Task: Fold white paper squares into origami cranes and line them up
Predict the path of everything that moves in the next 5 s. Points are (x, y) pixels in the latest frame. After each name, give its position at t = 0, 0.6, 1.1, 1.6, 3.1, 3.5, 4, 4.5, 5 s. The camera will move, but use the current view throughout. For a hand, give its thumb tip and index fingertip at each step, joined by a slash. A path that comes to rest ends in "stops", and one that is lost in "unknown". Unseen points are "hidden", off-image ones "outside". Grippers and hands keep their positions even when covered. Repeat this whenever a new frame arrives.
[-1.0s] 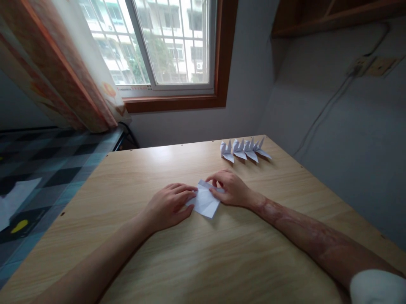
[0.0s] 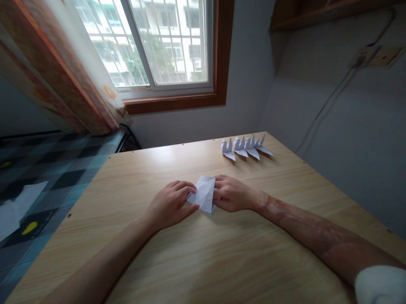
partly folded white origami paper: (204, 195) (201, 195) (198, 195) (195, 200) (193, 210) (192, 209) (193, 207) (194, 207) (200, 208)
left hand: (197, 205)/(196, 196) (199, 207)/(193, 197) (195, 201)/(193, 197) (190, 193)/(190, 195) (198, 195)/(192, 200) (200, 195)/(193, 200) (197, 187)/(194, 195) (194, 186)/(193, 195) (197, 190)/(192, 199)
right hand: (211, 202)/(210, 204) (211, 203)/(199, 201) (210, 211)/(202, 207) (216, 185)/(210, 181) (205, 199)/(201, 201) (203, 201)/(202, 201) (204, 197)/(196, 186) (204, 199)/(192, 190) (206, 198)/(205, 197)

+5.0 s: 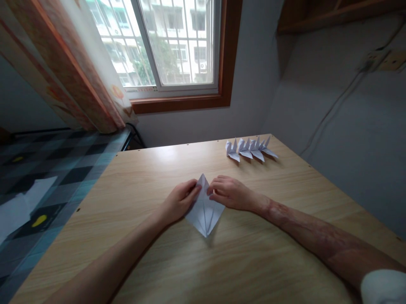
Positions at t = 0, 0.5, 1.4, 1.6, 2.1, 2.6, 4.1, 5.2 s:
partly folded white origami paper: (205, 207) (206, 207) (206, 206) (208, 205) (210, 206) (207, 193) stops
left hand: (202, 189)/(197, 198) (204, 194)/(201, 198) (195, 220)/(205, 194) (197, 213)/(204, 193) (197, 226)/(206, 194) (193, 202)/(204, 197) (201, 197)/(201, 195) (197, 196)/(199, 196)
right hand: (210, 197)/(210, 196) (212, 197)/(210, 188) (217, 227)/(201, 194) (218, 228)/(201, 196) (216, 194)/(211, 196) (217, 208)/(207, 197) (216, 185)/(217, 179) (219, 182)/(217, 179)

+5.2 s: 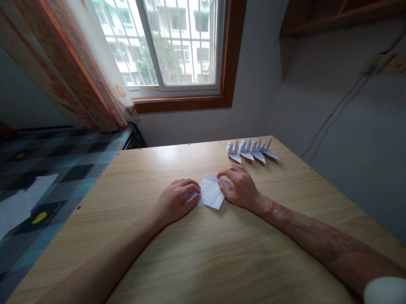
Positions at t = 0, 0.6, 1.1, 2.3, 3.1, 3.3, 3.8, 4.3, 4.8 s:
partly folded white origami paper: (211, 193) (208, 193) (201, 190) (203, 190) (201, 191) (201, 191) (205, 197) (204, 197) (208, 192)
left hand: (198, 196)/(200, 196) (197, 196)/(200, 196) (203, 203)/(199, 200) (196, 193)/(190, 202) (187, 186)/(188, 183) (186, 185)/(191, 188) (198, 193)/(203, 191) (197, 195)/(202, 197) (205, 203)/(205, 200)
right hand: (220, 183)/(218, 179) (218, 204)/(212, 187) (212, 204)/(208, 203) (218, 192)/(207, 184) (215, 194)/(203, 191) (214, 198)/(203, 193) (214, 206)/(207, 200) (216, 200)/(209, 194) (212, 202)/(216, 198)

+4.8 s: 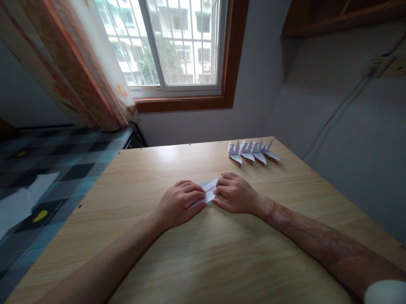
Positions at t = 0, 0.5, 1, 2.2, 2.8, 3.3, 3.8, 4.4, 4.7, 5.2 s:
left hand: (206, 203)/(206, 200) (201, 198)/(206, 198) (200, 202)/(208, 204) (205, 202)/(209, 201) (204, 199)/(207, 200) (201, 197)/(205, 194) (202, 200)/(204, 198) (199, 190)/(199, 196) (199, 192)/(203, 192) (203, 195)/(204, 198)
right hand: (213, 202)/(217, 198) (213, 196)/(218, 195) (213, 196)/(206, 183) (213, 202)/(209, 197) (212, 195)/(213, 198) (213, 194)/(211, 190) (214, 196)/(214, 194) (215, 207)/(209, 194) (216, 194)/(212, 194) (215, 191)/(213, 193)

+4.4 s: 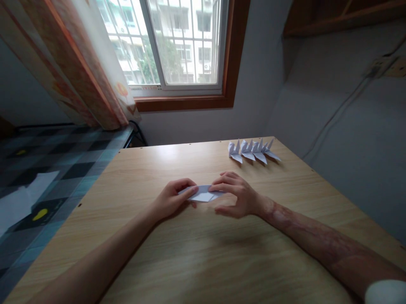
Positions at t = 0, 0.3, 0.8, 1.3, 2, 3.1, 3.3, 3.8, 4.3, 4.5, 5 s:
left hand: (200, 189)/(199, 195) (199, 191)/(203, 191) (203, 194)/(204, 197) (200, 190)/(202, 192) (207, 205)/(206, 198) (204, 198)/(206, 199) (203, 198)/(206, 197) (203, 197)/(207, 196) (204, 198)/(208, 198) (204, 200)/(208, 200) (204, 201)/(207, 202)
right hand: (216, 206)/(210, 194) (216, 193)/(212, 194) (215, 190)/(213, 192) (214, 188)/(210, 187) (213, 210)/(208, 194) (213, 195)/(210, 195) (213, 195)/(211, 196) (213, 195)/(213, 196) (214, 196)/(211, 198) (214, 198)/(210, 198) (213, 202)/(212, 199)

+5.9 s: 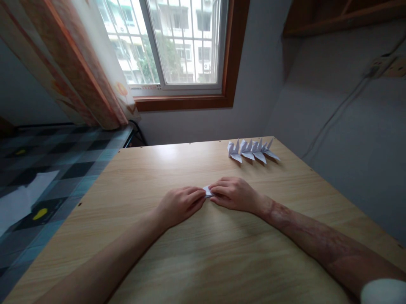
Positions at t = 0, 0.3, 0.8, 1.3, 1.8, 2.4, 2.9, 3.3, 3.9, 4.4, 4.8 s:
partly folded white origami paper: (207, 193) (208, 192) (206, 185) (206, 182) (206, 182) (208, 186) (209, 188) (211, 196) (209, 197) (208, 193) (208, 188)
left hand: (203, 199)/(207, 197) (203, 197)/(205, 195) (206, 186)/(205, 186) (208, 187)/(207, 189) (210, 186)/(212, 190) (209, 187)/(213, 191) (213, 194)/(215, 194) (208, 190)/(210, 197) (208, 189)/(206, 191) (210, 191)/(206, 190) (210, 192)/(206, 195)
right hand: (211, 200)/(210, 197) (214, 194)/(209, 194) (211, 188)/(211, 186) (209, 188)/(211, 182) (210, 186)/(210, 173) (212, 189)/(203, 185) (210, 189)/(204, 178) (211, 191)/(205, 182) (210, 190)/(210, 184) (211, 187)/(209, 181) (208, 191)/(208, 184)

